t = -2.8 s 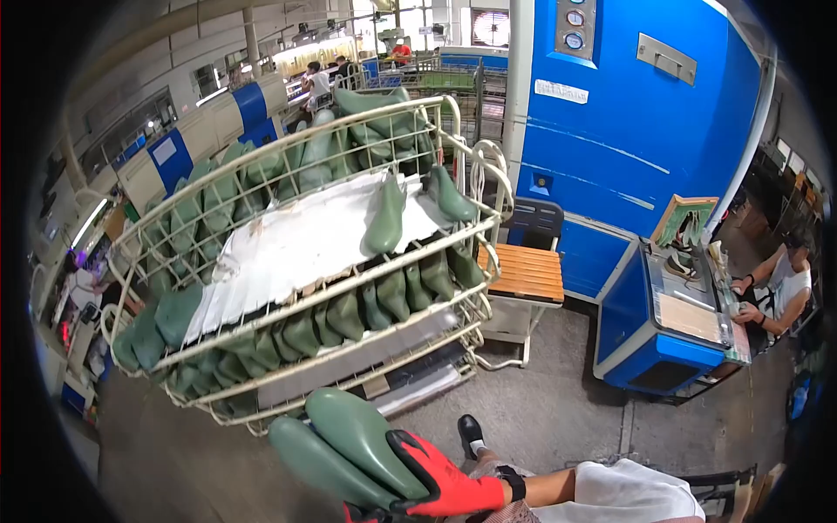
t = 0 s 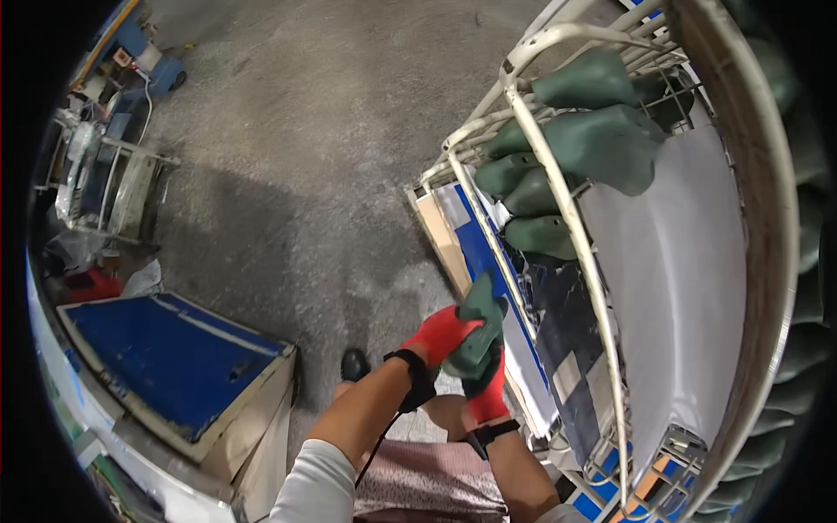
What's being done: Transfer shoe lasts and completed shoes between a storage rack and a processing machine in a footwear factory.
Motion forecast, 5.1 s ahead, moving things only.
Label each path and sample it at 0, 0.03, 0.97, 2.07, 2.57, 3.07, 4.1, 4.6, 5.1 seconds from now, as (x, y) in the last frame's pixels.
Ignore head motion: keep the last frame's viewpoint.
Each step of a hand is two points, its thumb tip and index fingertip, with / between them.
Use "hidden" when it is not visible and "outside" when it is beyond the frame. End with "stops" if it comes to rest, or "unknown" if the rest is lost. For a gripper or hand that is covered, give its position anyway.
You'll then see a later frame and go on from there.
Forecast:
left hand: (467, 333)/(462, 320) (473, 315)/(464, 300) outside outside outside unknown
right hand: (487, 351)/(474, 334) (493, 330)/(480, 313) (364, 394)/(368, 390) outside outside unknown

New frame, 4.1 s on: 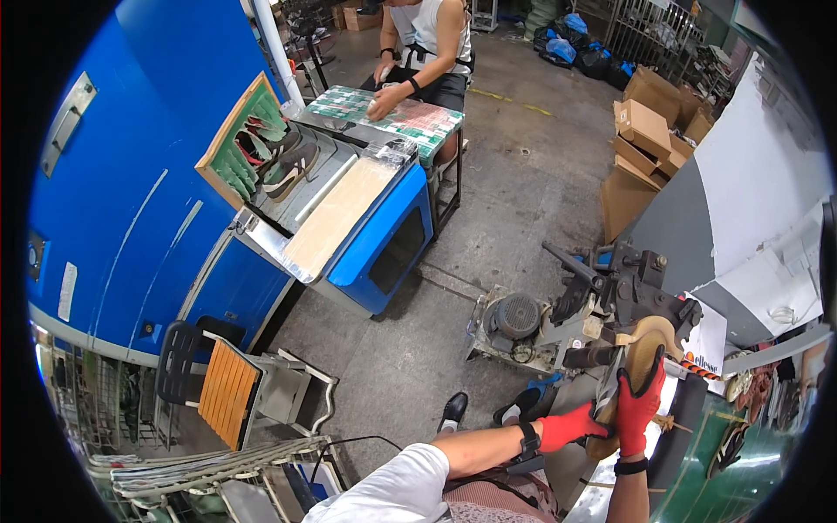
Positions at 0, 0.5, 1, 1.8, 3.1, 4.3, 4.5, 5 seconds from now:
white sneaker with gum sole: (625, 388) (624, 403) (511, 446) (634, 459) stops
green shoe last: hidden hidden (596, 373) (599, 507) hidden (618, 504) stops
white sneaker with gum sole: hidden hidden (374, 170) (374, 170) (409, 208) (632, 380) (630, 386) (639, 387)
green shoe last: hidden hidden hidden hidden (391, 193) (589, 353) stops
left hand: (605, 433)/(603, 415) (585, 452)/(584, 420) (441, 433)/(457, 410) (587, 470)/(604, 461) (398, 225)/(398, 215) (584, 378)/(600, 379) (559, 391)/(570, 405) (593, 370)/(613, 376)
right hand: (625, 379)/(661, 351) (619, 405)/(663, 389) (615, 383)/(596, 365) (587, 511)/(602, 513) (544, 481)/(563, 481) (598, 370)/(643, 341) (597, 376)/(644, 347) (603, 378)/(651, 352)

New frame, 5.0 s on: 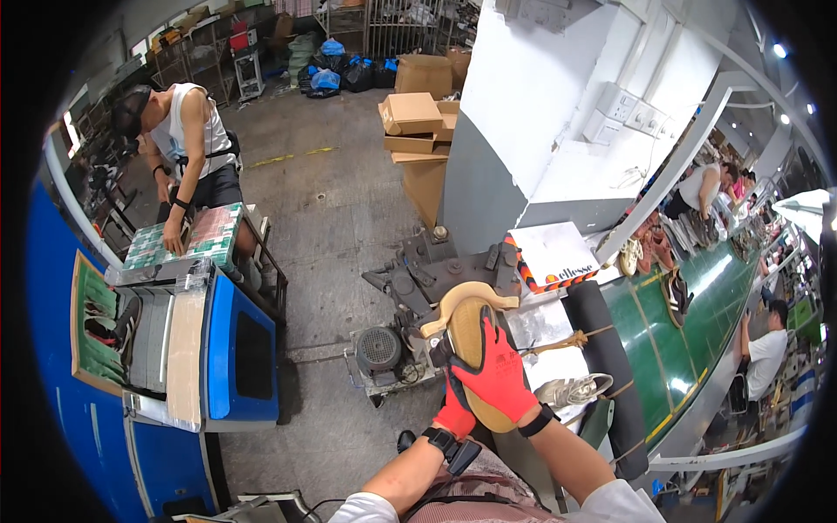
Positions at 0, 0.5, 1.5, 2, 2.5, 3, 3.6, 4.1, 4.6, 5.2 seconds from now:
white sneaker with gum sole: (573, 391) (573, 391) (573, 391) (543, 408) (602, 359) (667, 315) stops
green shoe last: (596, 426) (596, 426) (596, 426) (594, 428) (595, 417) (586, 492) outside outside hidden hidden
white sneaker with gum sole: (479, 362) (491, 412) (564, 425) (570, 413) (624, 342) (636, 350) (646, 338) stops
green shoe last: (441, 353) (472, 371) (623, 426) (591, 454) (593, 443) (575, 487) outside outside hidden hidden
left hand: (453, 360)/(479, 350) (473, 448)/(473, 411) (559, 427)/(563, 395) (570, 418)/(567, 401) (625, 332)/(621, 330) (646, 332)/(645, 325) (574, 510)/(597, 506) (560, 510)/(595, 512) outside/(594, 510) (439, 516)/(429, 499)
right hand: (454, 368)/(485, 316) (501, 415)/(534, 375) (600, 443)/(632, 439) (566, 442)/(586, 434) (575, 428)/(590, 425) (571, 490)/(569, 502) outside outside outside outside

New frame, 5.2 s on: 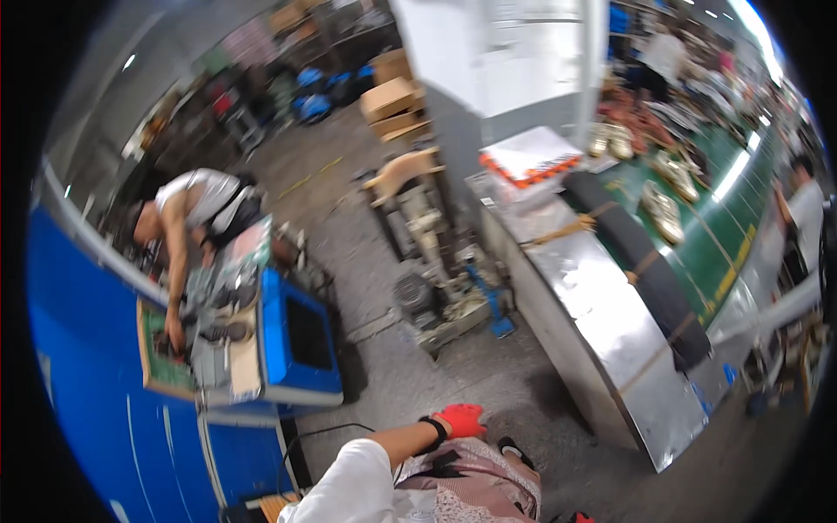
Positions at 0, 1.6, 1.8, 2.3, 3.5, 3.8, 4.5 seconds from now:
dark brown sneaker: (225, 332) (219, 332) (226, 349) (238, 347) (595, 267) stops
dark brown sneaker: (233, 295) (199, 293) (201, 299) (254, 272) (525, 195) (450, 201) (437, 228)
green shoe last: hidden (223, 304) (224, 308) (288, 296) hidden hidden hidden
left hand: (487, 432)/(477, 417) (248, 337)/(240, 352) (260, 356)/(245, 366) (255, 360)/(245, 361) (516, 264)/(532, 261) (465, 254)/(483, 249) (456, 253)/(479, 244)
right hand: (572, 519)/(575, 514) (246, 309)/(240, 281) (242, 314)/(237, 290) (310, 317)/(308, 282) (565, 231)/(564, 213) (476, 243)/(496, 203) (472, 248)/(472, 202)

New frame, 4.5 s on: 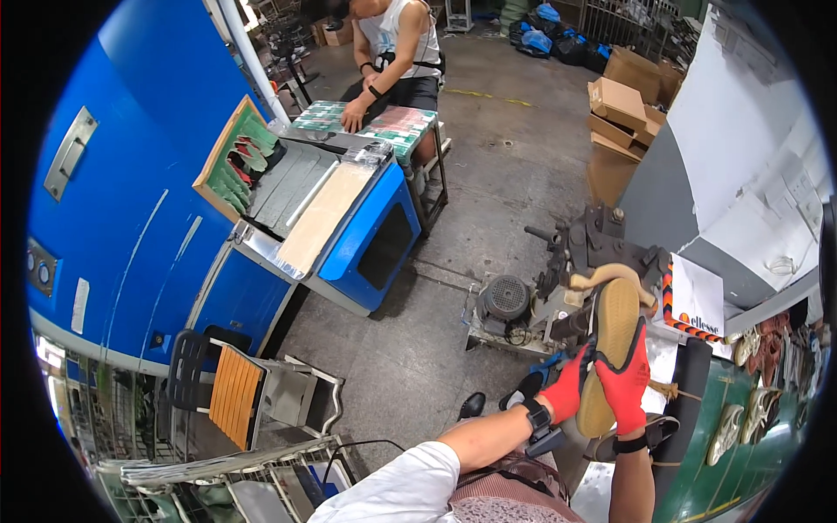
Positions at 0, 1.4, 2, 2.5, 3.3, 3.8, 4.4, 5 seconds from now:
dark brown sneaker: (641, 439) (641, 439) (641, 439) (642, 460) (697, 500) hidden hidden hidden
dark brown sneaker: (609, 356) (499, 434) (667, 435) (677, 455) (705, 503) hidden hidden hidden
green shoe last: hidden (581, 348) (595, 519) (595, 515) outside outside outside hidden
left hand: (586, 344)/(606, 352) (463, 420)/(472, 401) (615, 415)/(641, 393) (640, 434)/(650, 431) outside outside outside outside
right hand: (603, 363)/(641, 325) (587, 369)/(578, 349) outside (580, 518)/outside outside outside outside unknown

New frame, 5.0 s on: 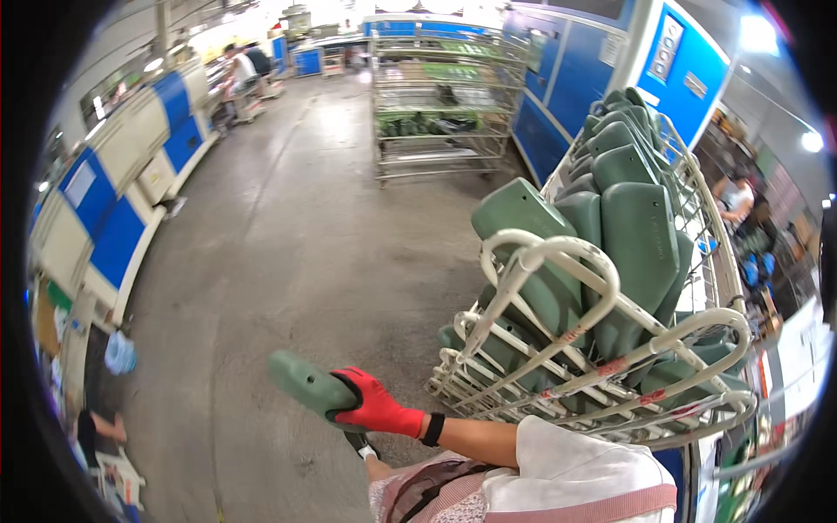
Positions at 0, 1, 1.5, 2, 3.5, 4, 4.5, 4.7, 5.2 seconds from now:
green shoe last: (318, 390) (423, 207) (519, 241) (537, 230) hidden hidden hidden hidden hidden
left hand: outside (342, 238)/(345, 243) (311, 240)/(313, 241) (319, 212)/(317, 216) (398, 328)/(397, 329) (436, 415)/(431, 406) (540, 453)/(532, 442) (560, 466)/(557, 454) (582, 468)/(576, 461)
right hand: (336, 416)/(334, 378) (418, 229)/(443, 213) (503, 252)/(528, 254) (552, 237)/(563, 243) (313, 468)/(312, 471) outside outside (620, 521)/(623, 517) (650, 423)/(651, 413)

